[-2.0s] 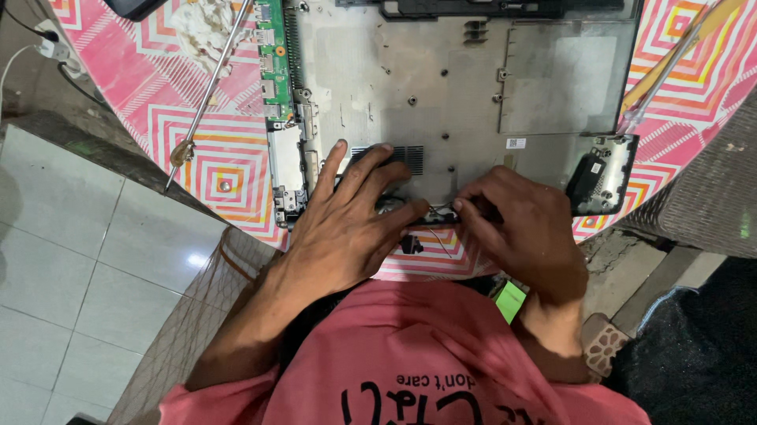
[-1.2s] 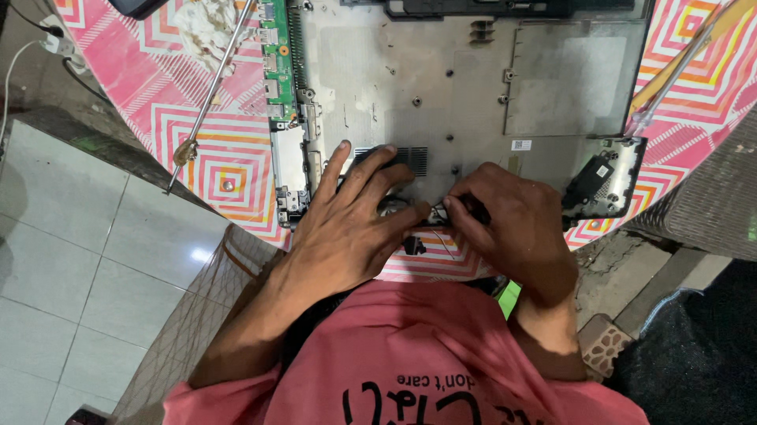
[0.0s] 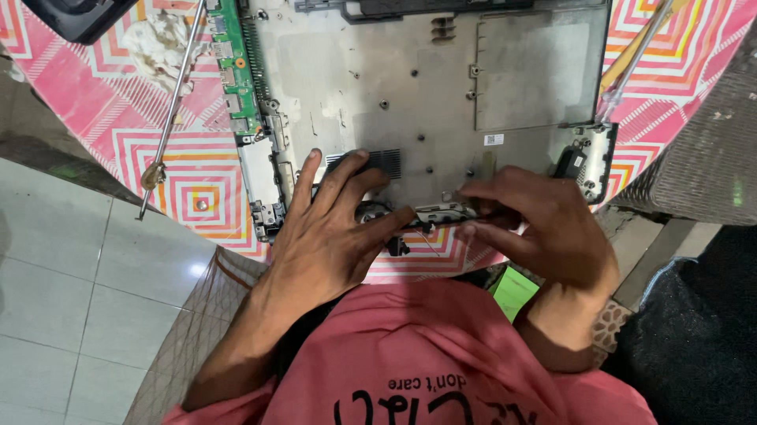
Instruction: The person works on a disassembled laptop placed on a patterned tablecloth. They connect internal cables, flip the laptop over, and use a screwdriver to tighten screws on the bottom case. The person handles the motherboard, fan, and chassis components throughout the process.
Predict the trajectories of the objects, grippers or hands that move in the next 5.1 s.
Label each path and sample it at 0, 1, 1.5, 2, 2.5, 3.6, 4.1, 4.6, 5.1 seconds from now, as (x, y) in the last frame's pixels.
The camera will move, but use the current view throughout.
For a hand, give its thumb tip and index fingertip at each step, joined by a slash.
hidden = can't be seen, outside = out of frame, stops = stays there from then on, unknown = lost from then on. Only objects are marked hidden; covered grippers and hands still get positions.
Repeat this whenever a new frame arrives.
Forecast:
thin black speaker cable: (445, 222) (441, 219) (443, 215) (451, 207) (460, 202) (464, 215) (466, 204) (470, 207) (477, 201)
left hand: (391, 239)/(411, 214) (390, 240)/(423, 218) (389, 237)/(431, 219) (396, 234)/(429, 215) (401, 235)/(433, 215) (431, 227)/(451, 212) (427, 228)/(454, 211) (417, 227)/(456, 213) (431, 218)/(464, 206)
right hand: (462, 234)/(461, 194) (459, 210)/(448, 213) (460, 207)/(450, 208) (469, 207)/(458, 202) (480, 202)/(475, 193) (477, 214)/(475, 219) (481, 205)/(483, 202) (486, 206)/(478, 206) (494, 207)/(489, 198)

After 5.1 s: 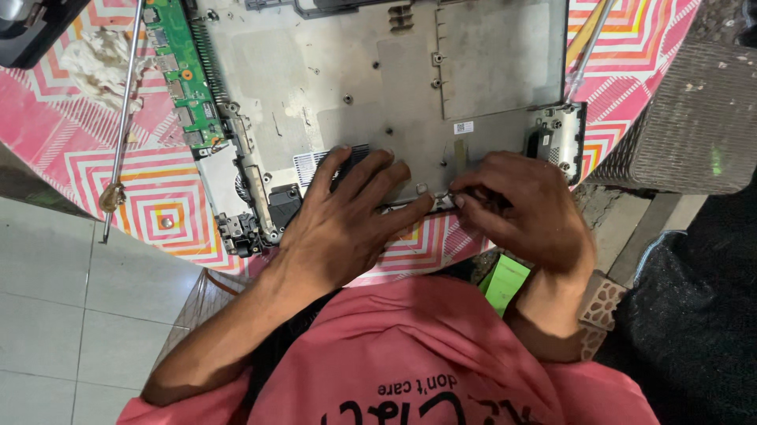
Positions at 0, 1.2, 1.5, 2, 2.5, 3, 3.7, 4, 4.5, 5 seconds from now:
laptop bottom case: (383, 96) (379, 92) (379, 88) (369, 81) (369, 86) (381, 92) stops
thin black speaker cable: (440, 195) (437, 188) (437, 181) (428, 174) (431, 183) (452, 191) (452, 200) (452, 203) (455, 201) (455, 194)
left hand: (396, 216)/(426, 201) (381, 213)/(425, 192) (385, 219)/(420, 190) (398, 206)/(413, 174) (404, 204)/(410, 176) (398, 218)/(431, 187) (400, 228)/(434, 192) (404, 224)/(439, 190) (396, 230)/(444, 189) (392, 225)/(444, 196)
right hand: (458, 199)/(452, 191) (450, 173)/(459, 178) (451, 174)/(444, 175) (455, 170)/(445, 178) (459, 175)/(445, 184) (473, 192)/(463, 184) (471, 199)/(467, 199) (470, 200)/(465, 203) (470, 199)/(464, 202) (469, 192)/(464, 190)

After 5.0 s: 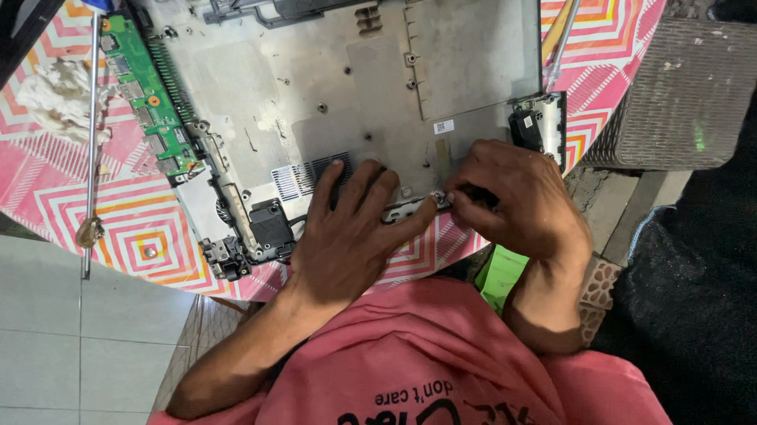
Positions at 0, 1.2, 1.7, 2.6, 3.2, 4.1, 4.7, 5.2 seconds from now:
thin black speaker cable: (442, 198) (444, 195) (443, 197) (456, 192) (459, 192) (460, 199) (458, 203) (460, 197)
left hand: (381, 234)/(431, 201) (393, 234)/(433, 204) (404, 221)/(431, 202) (429, 225)/(444, 203) (419, 228)/(447, 201) (421, 229)/(444, 203) (416, 230)/(452, 197) (419, 229)/(448, 195)
right hand: (456, 194)/(451, 193) (456, 188)/(447, 187) (455, 188)/(444, 190) (471, 191)/(460, 186) (484, 201)/(472, 195) (487, 197)/(470, 193) (480, 202)/(466, 208) (477, 191)/(466, 192)

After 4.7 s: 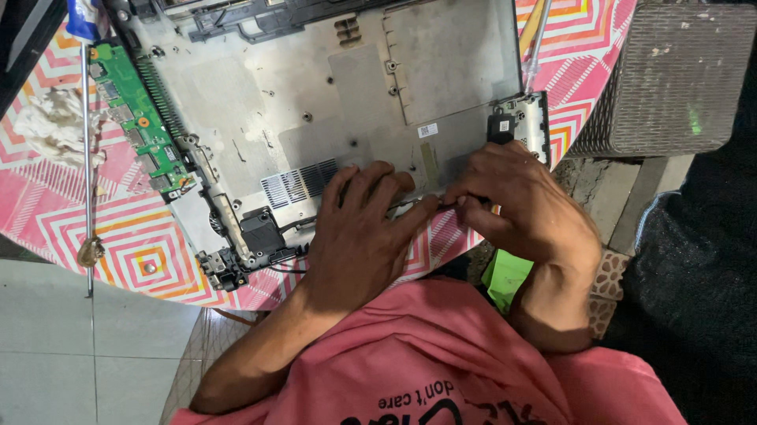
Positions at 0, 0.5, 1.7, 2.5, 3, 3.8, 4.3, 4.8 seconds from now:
small black speaker module: (502, 129) (502, 129) (502, 129) (502, 129) (493, 134) (524, 139) (525, 152) (520, 149)
thin black speaker cable: (442, 202) (444, 196) (471, 188) (482, 184) (469, 184) (472, 183) (471, 184) (480, 181)
left hand: (404, 231)/(435, 196) (407, 230)/(432, 195) (437, 212)/(439, 193) (448, 211)/(462, 188) (433, 217)/(447, 190) (436, 212)/(450, 192) (445, 205)/(450, 192) (441, 211)/(465, 190)
right hand: (464, 200)/(451, 207) (461, 190)/(450, 191) (512, 164)/(507, 156) (515, 176)/(507, 164) (493, 146)/(513, 125) (523, 146)/(539, 115) (518, 161)/(535, 137) (515, 156)/(521, 134)

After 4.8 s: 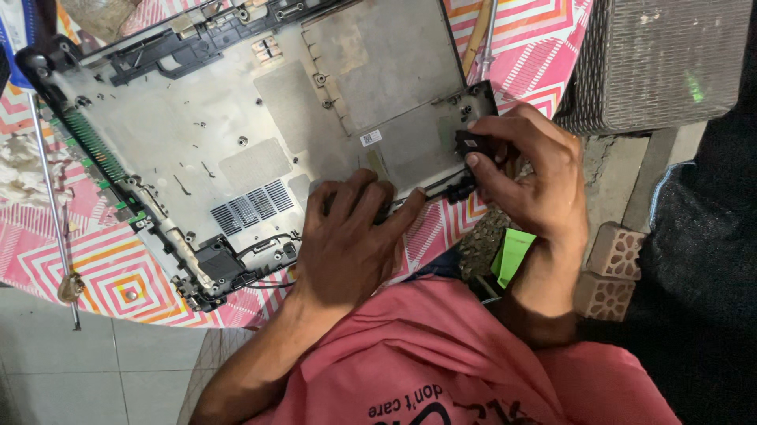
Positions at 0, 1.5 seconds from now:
small black speaker module: (477, 145) (457, 159)
right hand: (471, 154)/(474, 131) (483, 164)/(450, 145)

